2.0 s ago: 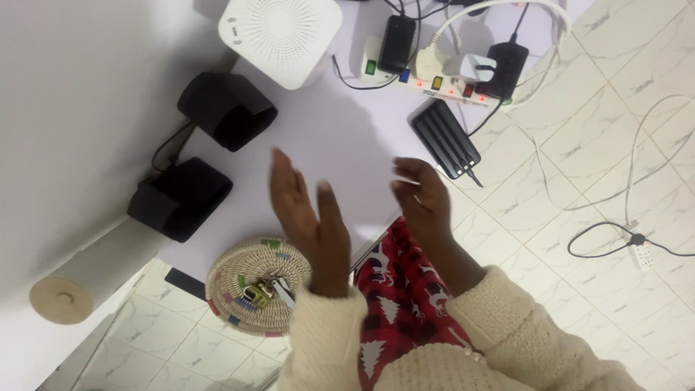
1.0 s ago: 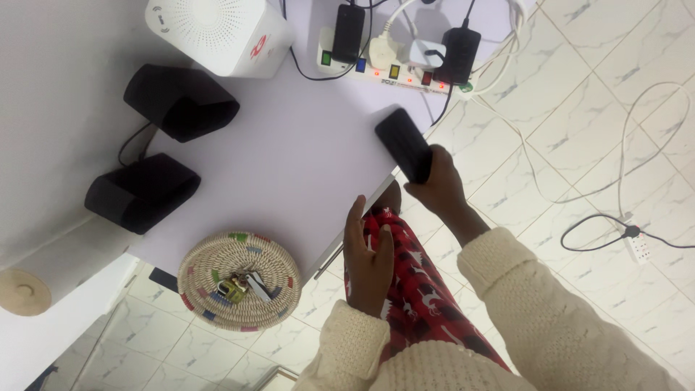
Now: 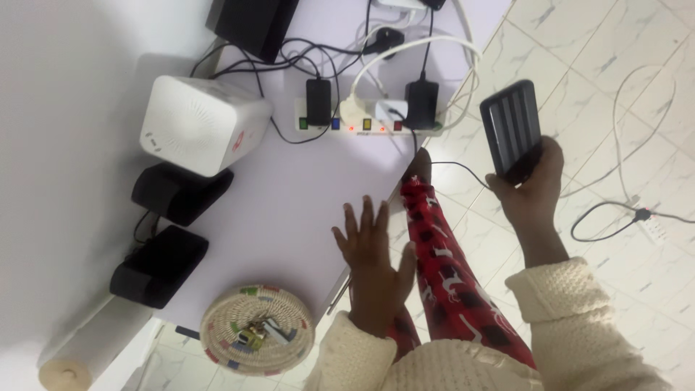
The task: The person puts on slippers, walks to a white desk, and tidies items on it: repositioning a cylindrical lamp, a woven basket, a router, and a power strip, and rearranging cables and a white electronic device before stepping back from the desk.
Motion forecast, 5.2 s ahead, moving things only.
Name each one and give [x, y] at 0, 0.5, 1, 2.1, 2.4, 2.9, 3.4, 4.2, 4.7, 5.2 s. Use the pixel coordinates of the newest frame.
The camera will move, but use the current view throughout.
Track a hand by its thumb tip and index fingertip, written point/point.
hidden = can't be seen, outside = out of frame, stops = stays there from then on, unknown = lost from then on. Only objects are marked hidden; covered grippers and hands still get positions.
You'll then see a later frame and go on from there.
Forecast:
black ribbed power bank: [511, 130] outside outside [440, 6] [440, 6] [440, 6] [440, 6] [440, 6] [421, 4] outside
white power strip with chargers: [366, 122] [366, 122] [366, 122] [366, 122] [366, 122] [352, 129] [339, 136] stops
left hand: [410, 243]/[382, 203] [492, 166]/[452, 133] [433, 175]/[393, 155] [411, 197]/[374, 177] [398, 211]/[363, 191] [385, 223]/[351, 204] [378, 232]/[343, 211] [395, 216]/[362, 190] [427, 185]/[399, 160] [427, 181]/[405, 159]
right hand: [488, 177]/[536, 140] [499, 65]/[533, 6] outside [441, 153]/[456, 110] [427, 147]/[440, 94] [408, 163]/[421, 132] [394, 184]/[404, 149] [467, 110]/[473, 94] [429, 29]/outside [465, 46]/outside

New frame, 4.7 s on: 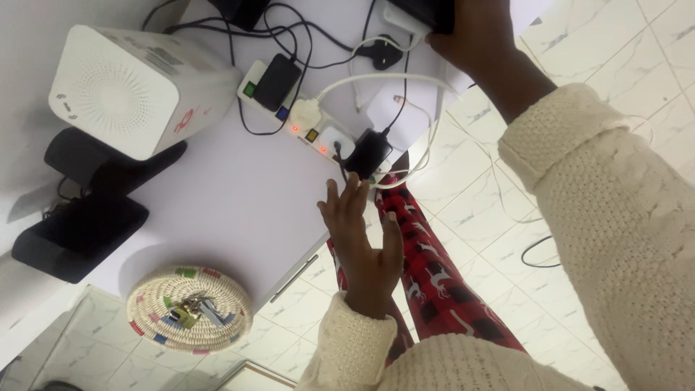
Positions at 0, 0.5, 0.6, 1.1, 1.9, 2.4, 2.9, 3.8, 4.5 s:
black ribbed power bank: [428, 13] [459, 20] [475, 34] [495, 122] [398, 251] [278, 332] [214, 369] [197, 324] [194, 310]
flat black phone-like device: hidden hidden hidden [531, 110] [358, 281] [269, 321] [216, 335] [192, 296] hidden
left hand: [389, 217]/[365, 184] [389, 214]/[371, 186] [394, 211]/[379, 183] [463, 197]/[441, 162] [379, 285]/[359, 260] [296, 325]/[265, 302] [239, 334]/[199, 337] [214, 294]/[176, 303] [203, 314]/[190, 302]
right hand: [433, 37]/outside [465, 68]/[485, 12] [476, 90]/[489, 32] [517, 173]/[479, 135] [397, 291]/[391, 238] [299, 359]/[294, 311] [247, 390]/[243, 342] [220, 347]/[224, 304] [222, 331]/[212, 293]

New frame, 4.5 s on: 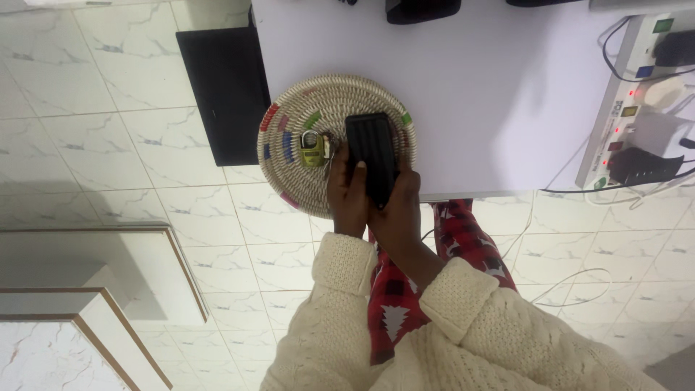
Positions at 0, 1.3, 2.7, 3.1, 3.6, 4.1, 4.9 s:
left hand: [359, 165]/[347, 141] [363, 169]/[340, 143] outside outside outside outside outside
right hand: [365, 197]/[403, 156] [377, 211]/[392, 170] outside outside outside outside outside

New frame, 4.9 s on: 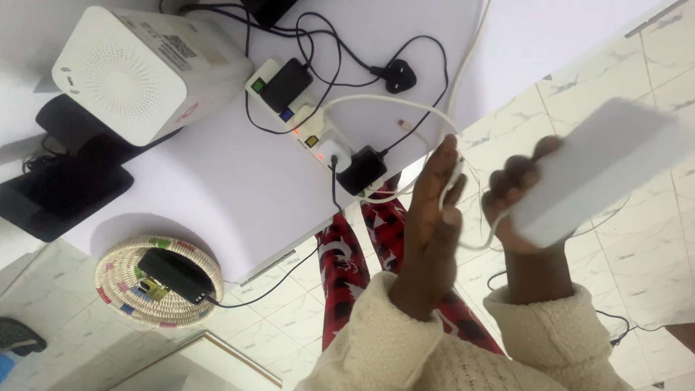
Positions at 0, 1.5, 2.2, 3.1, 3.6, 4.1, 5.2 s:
flat white electronic device: [592, 172] [508, 311] [626, 240] [586, 138] [613, 126] [640, 108] [489, 31]
pale lilac cabinet door: hidden hidden hidden hidden [617, 61] [671, 63] outside
left hand: [454, 213]/[441, 145] [515, 320]/[505, 298] [621, 247]/[606, 234] [587, 145]/[567, 132] [616, 132]/[589, 121] [642, 110]/[617, 104] [491, 29]/[475, 27]
right hand: [582, 186]/[551, 156] [494, 332]/[498, 293] [622, 274]/[621, 242] unknown

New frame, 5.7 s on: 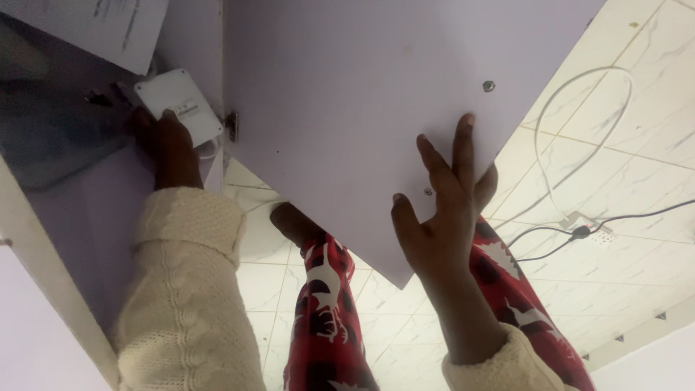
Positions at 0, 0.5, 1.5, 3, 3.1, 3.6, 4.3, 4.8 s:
flat white electronic device: [180, 108] [193, 100] hidden hidden hidden hidden hidden hidden
pale lilac cabinet door: [396, 114] [392, 117] [198, 200] [211, 185] stops
left hand: [165, 113]/[143, 109] [196, 106]/[152, 80] outside outside outside outside outside outside
right hand: [408, 198]/[421, 141] [397, 205]/[413, 146] [188, 334]/[218, 205] outside outside outside outside outside

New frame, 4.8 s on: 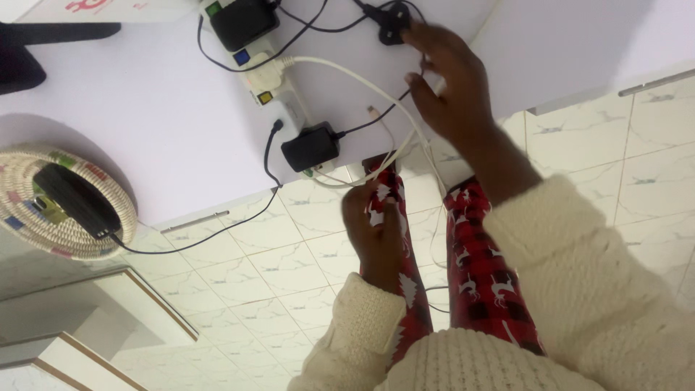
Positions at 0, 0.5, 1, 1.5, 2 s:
thin white charging cable: [387, 157] [371, 176] [354, 200] [378, 185] hidden
left hand: [388, 203]/[373, 185] [366, 198]/[351, 184] [358, 206]/[343, 188] [407, 228]/[383, 197] [522, 317]/[495, 253]
right hand: [415, 77]/[409, 40] [385, 193]/[372, 175] [364, 231]/[359, 220] [451, 215]/[453, 189] [569, 314]/[592, 262]

